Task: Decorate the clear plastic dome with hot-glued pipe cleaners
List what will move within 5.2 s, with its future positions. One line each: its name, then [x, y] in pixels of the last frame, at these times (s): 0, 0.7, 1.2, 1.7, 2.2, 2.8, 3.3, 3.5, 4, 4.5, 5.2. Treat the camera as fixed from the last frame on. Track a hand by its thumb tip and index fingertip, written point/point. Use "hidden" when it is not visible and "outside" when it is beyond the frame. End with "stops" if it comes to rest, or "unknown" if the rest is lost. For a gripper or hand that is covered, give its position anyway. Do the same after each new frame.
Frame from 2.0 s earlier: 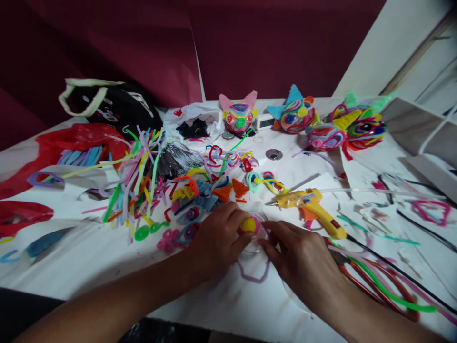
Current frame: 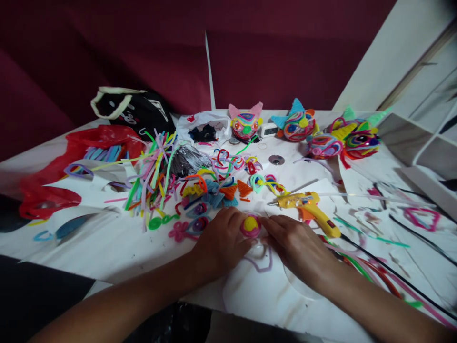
long lavender pipe cleaner: [256, 267] [246, 254] [245, 251] [245, 252] [247, 260] [248, 259] [252, 257] [252, 255] [253, 255] [266, 251] [266, 251]
left hand: [256, 238]/[253, 224] [251, 233]/[254, 208] [249, 229]/[261, 217] [250, 231]/[260, 218] [249, 234]/[258, 217] [251, 236]/[257, 216] [254, 238]/[256, 216] [250, 234]/[255, 216] [249, 234]/[261, 220] stops
right hand: [268, 234]/[259, 229] [266, 229]/[257, 222] [263, 230]/[261, 222] [268, 231]/[261, 237] [267, 239]/[262, 234] [268, 240]/[261, 229] [267, 238]/[261, 233] [267, 237]/[261, 230] [270, 235]/[263, 232] [309, 220]/[302, 211] [319, 206]/[321, 213]

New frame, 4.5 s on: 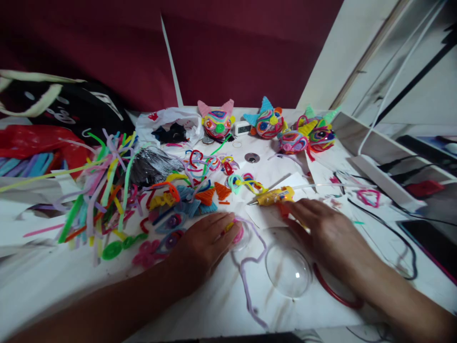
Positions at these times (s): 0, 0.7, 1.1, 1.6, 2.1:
yellow hot glue gun: [281, 197] [287, 198] [295, 176] [300, 160] [325, 146]
white paper scrap with cutouts: [273, 210] [273, 210] [270, 194] [271, 171] [291, 154]
right hand: [288, 217]/[281, 208] [295, 202]/[296, 207] [305, 181]/[308, 186] [314, 168]/[313, 175] [342, 162]/[337, 168]

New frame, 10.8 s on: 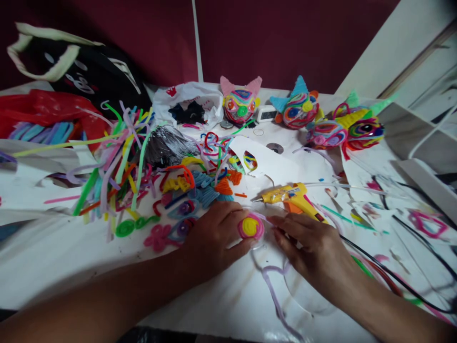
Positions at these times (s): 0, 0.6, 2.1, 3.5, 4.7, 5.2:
long lavender pipe cleaner: [273, 269] [264, 284] [251, 268] [258, 268] [271, 259] [271, 259]
left hand: [252, 237]/[254, 217] [250, 236]/[255, 219] [251, 234]/[261, 221] [257, 237]/[263, 224] [258, 237]/[264, 219] [256, 237]/[264, 218]
right hand: [276, 231]/[266, 226] [268, 239]/[265, 249] [272, 237]/[261, 231] [268, 234]/[260, 234] [299, 220]/[291, 215] [304, 209]/[305, 210]

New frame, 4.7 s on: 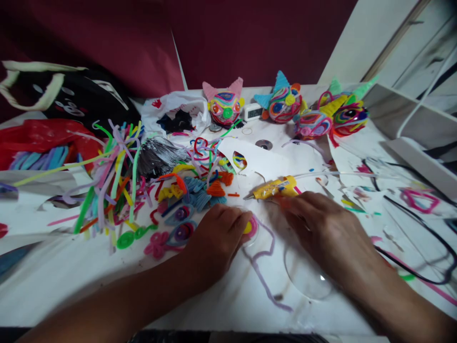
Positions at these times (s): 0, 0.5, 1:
yellow hot glue gun: [283, 190] [284, 191] [320, 172]
right hand: [287, 213]/[281, 208] [294, 201]/[296, 202] [314, 198]/[320, 186]

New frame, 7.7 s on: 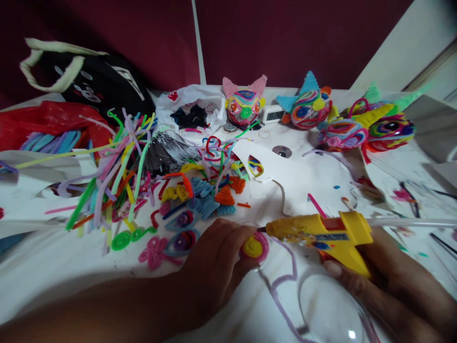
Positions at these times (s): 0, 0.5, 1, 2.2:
yellow hot glue gun: hidden [337, 203] [301, 201] [305, 215]
long lavender pipe cleaner: [283, 278] [283, 278] [283, 278] [269, 310]

